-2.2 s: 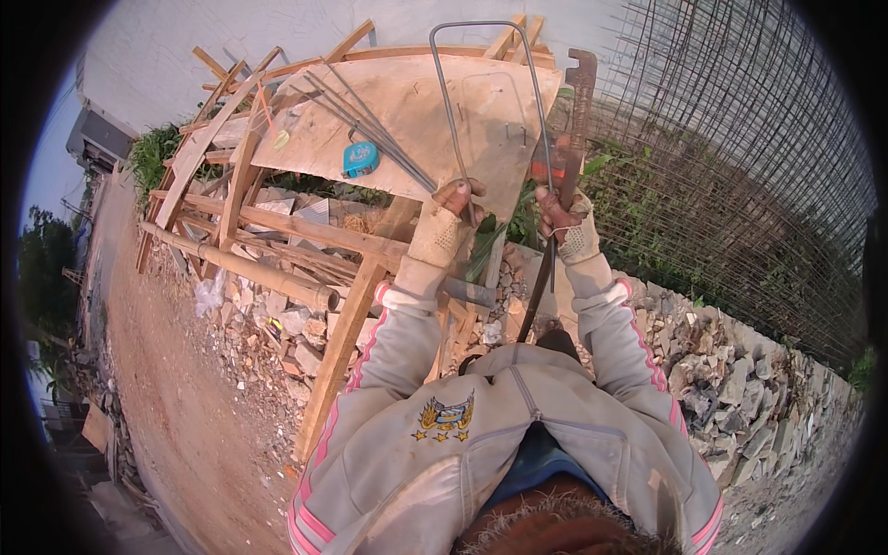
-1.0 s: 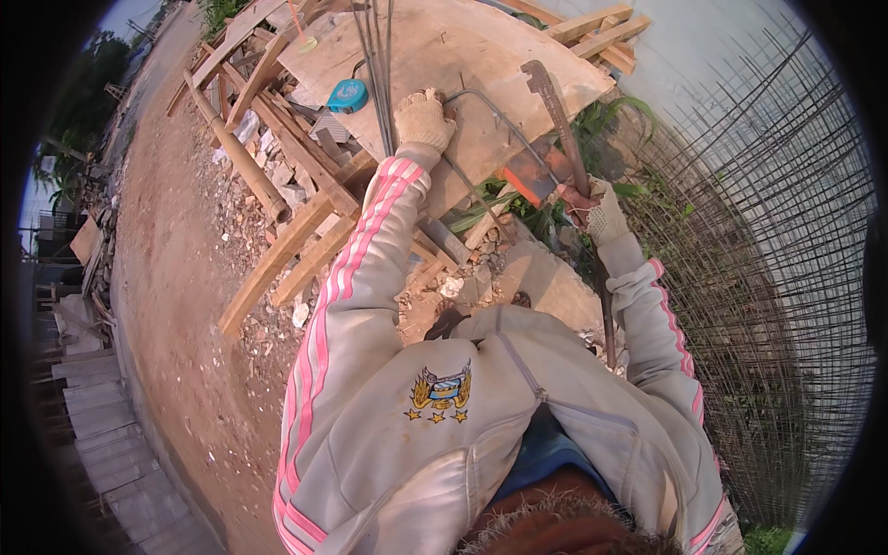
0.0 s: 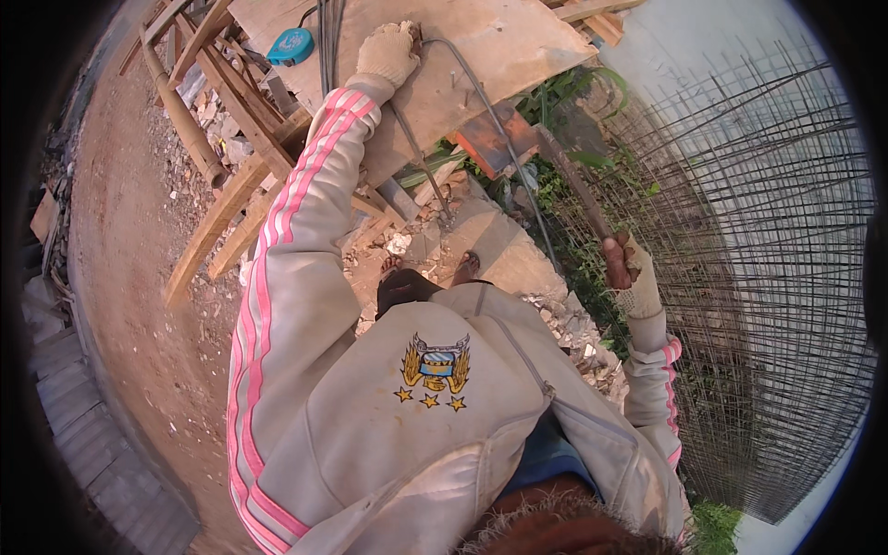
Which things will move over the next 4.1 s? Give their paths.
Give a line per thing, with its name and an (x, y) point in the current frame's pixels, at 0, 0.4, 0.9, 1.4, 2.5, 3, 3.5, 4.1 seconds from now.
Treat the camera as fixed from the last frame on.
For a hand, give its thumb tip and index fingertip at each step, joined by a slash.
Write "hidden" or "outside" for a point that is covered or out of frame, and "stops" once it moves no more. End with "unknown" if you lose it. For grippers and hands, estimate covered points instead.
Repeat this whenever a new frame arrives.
bent rebar stirrup: (488, 105) (487, 99) (487, 98) (495, 101) (512, 102) stops
rusty rebar bending lever: (601, 229) (617, 210) (617, 199) (614, 206) (572, 267) (560, 259) (559, 268) (557, 273)
left hand: (412, 53)/(409, 34) (413, 52)/(410, 32) (413, 52)/(410, 32) (422, 50)/(413, 30) (464, 63)/(455, 39) stops
right hand: (608, 237)/(610, 254) (627, 209)/(631, 223) (623, 197)/(634, 204) (608, 212)/(632, 211) (565, 276)/(566, 305) (552, 279)/(563, 302) (550, 282)/(569, 297) (549, 283)/(566, 304)

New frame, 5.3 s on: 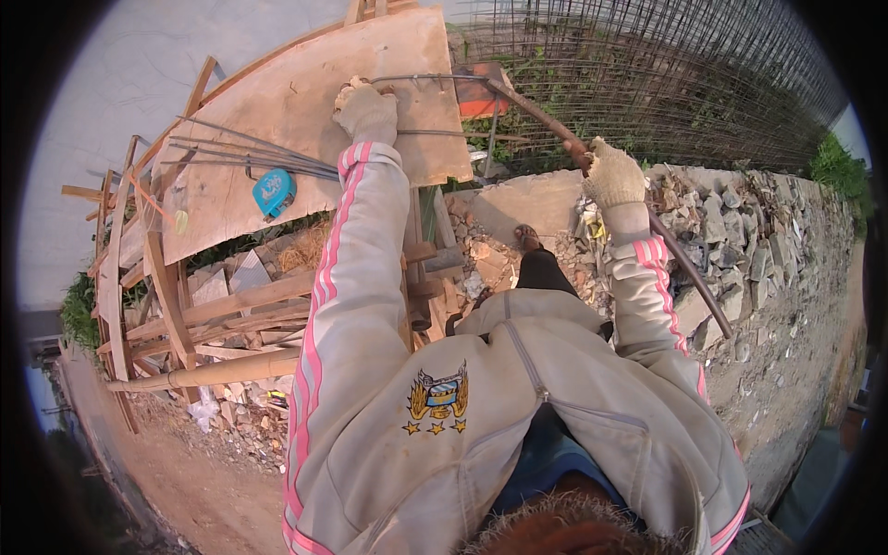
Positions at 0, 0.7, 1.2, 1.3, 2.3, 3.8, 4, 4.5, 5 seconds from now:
bent rebar stirrup: (441, 76) (434, 87) (427, 56) (423, 52) (413, 100) hidden hidden hidden (426, 92)
rusty rebar bending lever: (580, 153) (531, 125) (541, 60) (533, 62) (499, 84) (551, 50) (551, 52) (557, 63) (579, 118)
left hand: (389, 89)/(359, 85) (358, 108)/(337, 102) (315, 79)/(315, 71) (315, 93)/(319, 84) (348, 145)/(337, 143) unknown
right hand: (572, 151)/(595, 156) (511, 134)/(516, 146) (517, 68)/(524, 75) (508, 70)/(515, 76) (496, 100)/(503, 99) (556, 46)/(569, 38) (556, 49)/(567, 41) (564, 62)/(577, 56) (590, 121)/(603, 131)

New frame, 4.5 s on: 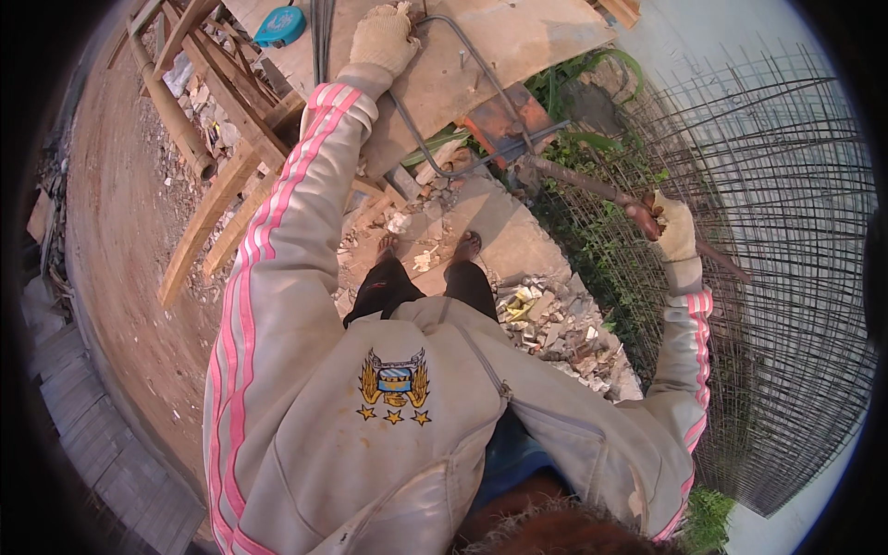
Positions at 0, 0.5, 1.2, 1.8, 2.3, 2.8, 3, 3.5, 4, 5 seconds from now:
bent rebar stirrup: hidden (502, 74) (522, 74) (523, 70) (520, 64) (530, 66) (496, 110) (523, 55) (536, 54) (478, 101)
rusty rebar bending lever: (624, 200) (567, 252) (535, 275) (522, 279) (483, 333) (380, 299) (350, 274) (325, 258) (479, 392) (539, 280)
right hand: (627, 208)/(647, 221) (565, 266)/(568, 284) (521, 288)/(527, 300) (511, 291)/(516, 297) (435, 435)/(418, 437) (325, 365)/(315, 357) (298, 321)/(288, 312) (282, 286)/(271, 292) (329, 417)/(340, 417) (473, 333)/(476, 345)

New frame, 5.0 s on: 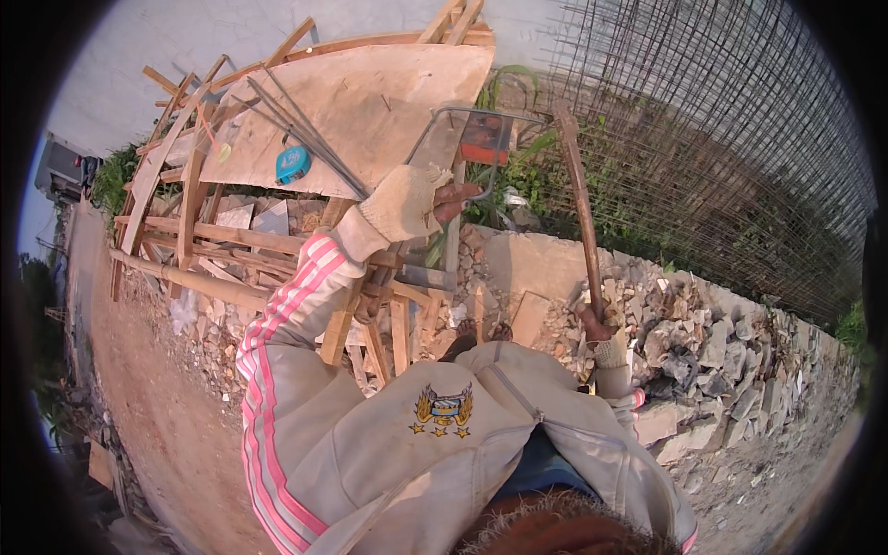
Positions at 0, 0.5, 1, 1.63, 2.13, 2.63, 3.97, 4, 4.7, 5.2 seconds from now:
bent rebar stirrup: (465, 114) (429, 144) (458, 123) (475, 203) (469, 210) (472, 206) (475, 214) (475, 214) (467, 212) (468, 210)
rusty rebar bending lever: (586, 229) (576, 221) (551, 193) (540, 193) (535, 180) (576, 145) (581, 126) (580, 125) (583, 136) (587, 188)
left hand: (454, 205)/(471, 187) (442, 238)/(446, 227) (434, 144)/(431, 130) (420, 165)/(411, 154) (424, 162)/(415, 148) (425, 161)/(416, 146) (425, 162)/(413, 147) (424, 161)/(412, 147) (417, 161)/(406, 149) (424, 150)/(414, 136)
right hand: (576, 306)/(585, 316) (568, 285)/(576, 277) (559, 270)/(562, 257) (590, 234)/(582, 215) (574, 202)/(570, 191) (610, 175)/(609, 178) (600, 116)/(612, 115) (599, 116)/(611, 115) (600, 132)/(614, 131) (608, 196)/(619, 206)

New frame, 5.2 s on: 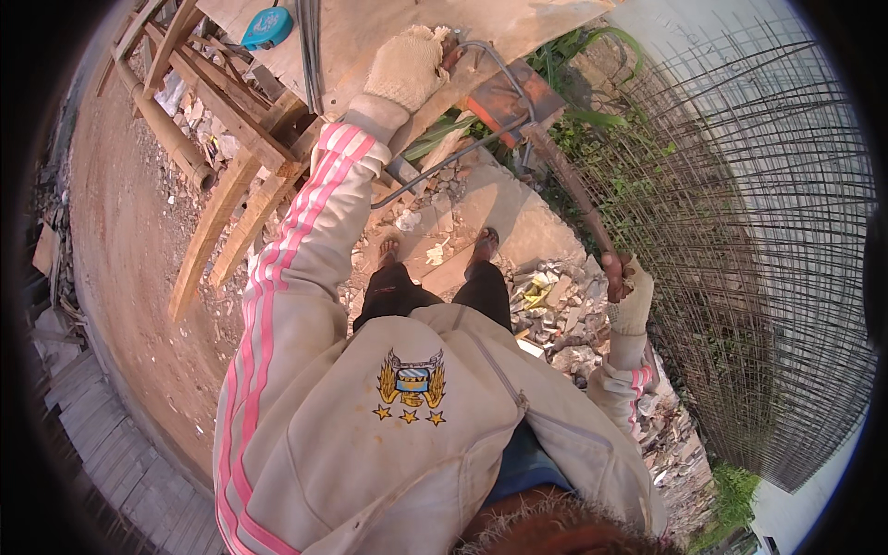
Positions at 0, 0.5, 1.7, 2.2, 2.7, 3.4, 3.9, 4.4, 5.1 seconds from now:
bent rebar stirrup: (448, 161) (475, 167) (493, 164) (496, 171) (494, 171) (500, 164) (597, 130) hidden hidden
rusty rebar bending lever: (594, 225) (559, 243) (497, 266) (445, 318) (377, 273) (376, 298) (466, 363) (466, 335) (466, 302)
left hand: (440, 66)/(439, 43) (475, 64)/(471, 38) (489, 59)/(485, 39) (469, 84)/(478, 58) (470, 92)/(479, 64) (470, 78)/(474, 51) (593, 121)/(607, 127) (404, 291)/(419, 279) (303, 309)/(300, 304)
right hand: (607, 255)/(610, 267) (552, 280)/(548, 301) (459, 350)/(437, 367) (439, 362)/(412, 365) (376, 300)/(352, 287) (360, 315)/(361, 317) (424, 387)/(426, 391) (475, 367)/(481, 372) (465, 331)/(469, 333)

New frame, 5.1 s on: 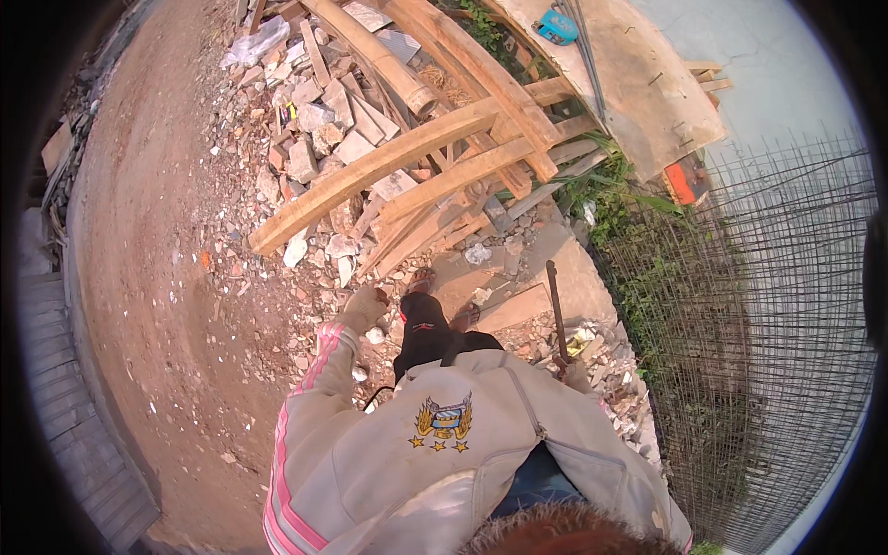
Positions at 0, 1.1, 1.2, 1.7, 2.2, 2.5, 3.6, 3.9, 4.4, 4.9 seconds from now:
rusty rebar bending lever: (559, 330) (653, 349) (659, 344) (691, 369) (748, 244) (731, 262) (721, 270) (721, 248) (724, 236) (723, 237)
straight rebar rod: hidden (555, 30) (554, 29) (560, 4) (726, 91) (707, 162) (666, 190) (665, 177) (673, 164) (675, 170)
left hand: (387, 304)/(380, 298) outside outside outside (734, 135)/(730, 139) (720, 238)/(716, 241) (631, 89)/(624, 85) (626, 77)/(625, 59) (642, 77)/(638, 65) (639, 75)/(636, 63)
right hand: (554, 357)/(555, 360) (621, 366)/(615, 369) (620, 365)/(614, 369) (669, 346)/(665, 351) (726, 256)/(725, 253) (711, 274)/(710, 272) (707, 287)/(708, 296) (703, 266)/(702, 275) (705, 252)/(702, 262) (705, 248)/(703, 261)

